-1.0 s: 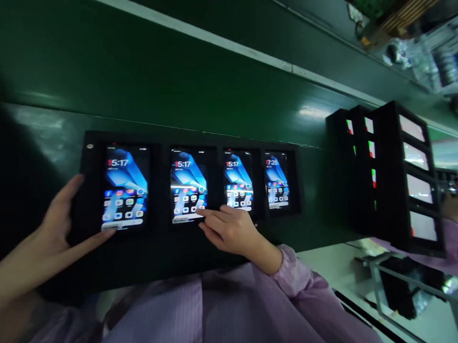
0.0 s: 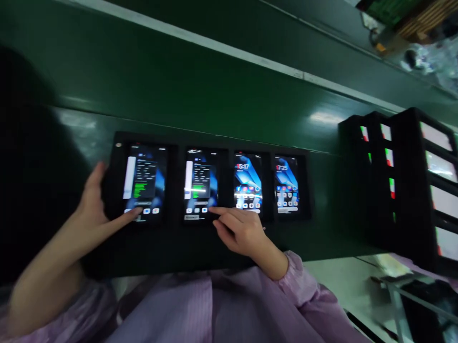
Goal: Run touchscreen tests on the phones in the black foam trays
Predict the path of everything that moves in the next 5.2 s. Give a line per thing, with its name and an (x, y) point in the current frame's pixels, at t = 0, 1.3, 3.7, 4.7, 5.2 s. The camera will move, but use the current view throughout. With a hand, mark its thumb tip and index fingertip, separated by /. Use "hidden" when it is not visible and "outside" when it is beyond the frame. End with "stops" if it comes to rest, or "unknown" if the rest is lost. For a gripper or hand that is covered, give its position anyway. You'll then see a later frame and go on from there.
black foam tray holding four phones: (218, 186) (226, 183) (204, 189) (204, 189) (215, 189)
stack of black foam trays with pale-screened phones: (408, 181) (408, 181) (411, 191) (420, 201) (411, 193)
left hand: (139, 211)/(88, 163) (150, 185)/(96, 145) unknown
right hand: (213, 220)/(212, 225) (203, 199)/(200, 204) (359, 184)/(363, 175) (371, 179)/(374, 182) (321, 200)/(309, 195)

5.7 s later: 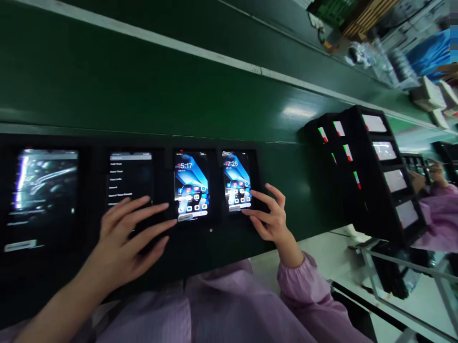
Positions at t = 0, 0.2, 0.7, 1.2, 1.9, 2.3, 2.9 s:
left hand: (161, 230)/(171, 222) (168, 226)/(176, 217) (191, 225)/(196, 209) (190, 218)/(192, 198) (191, 208)/(193, 186) (200, 208)/(196, 191) (203, 202)/(196, 188)
right hand: (250, 212)/(241, 211) (247, 205)/(239, 203) (265, 187)/(253, 181) (243, 188)/(248, 195) (241, 189)/(246, 200) (244, 188)/(247, 199) (244, 188)/(244, 197)

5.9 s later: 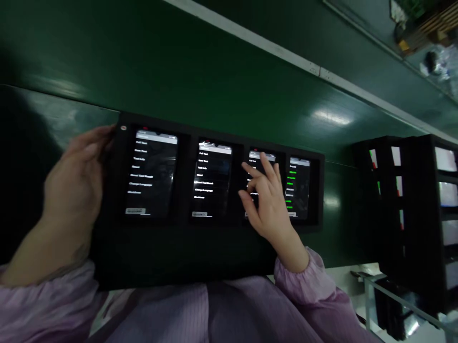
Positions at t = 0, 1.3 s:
right hand: (241, 190)/(243, 196) (206, 210)/(223, 226)

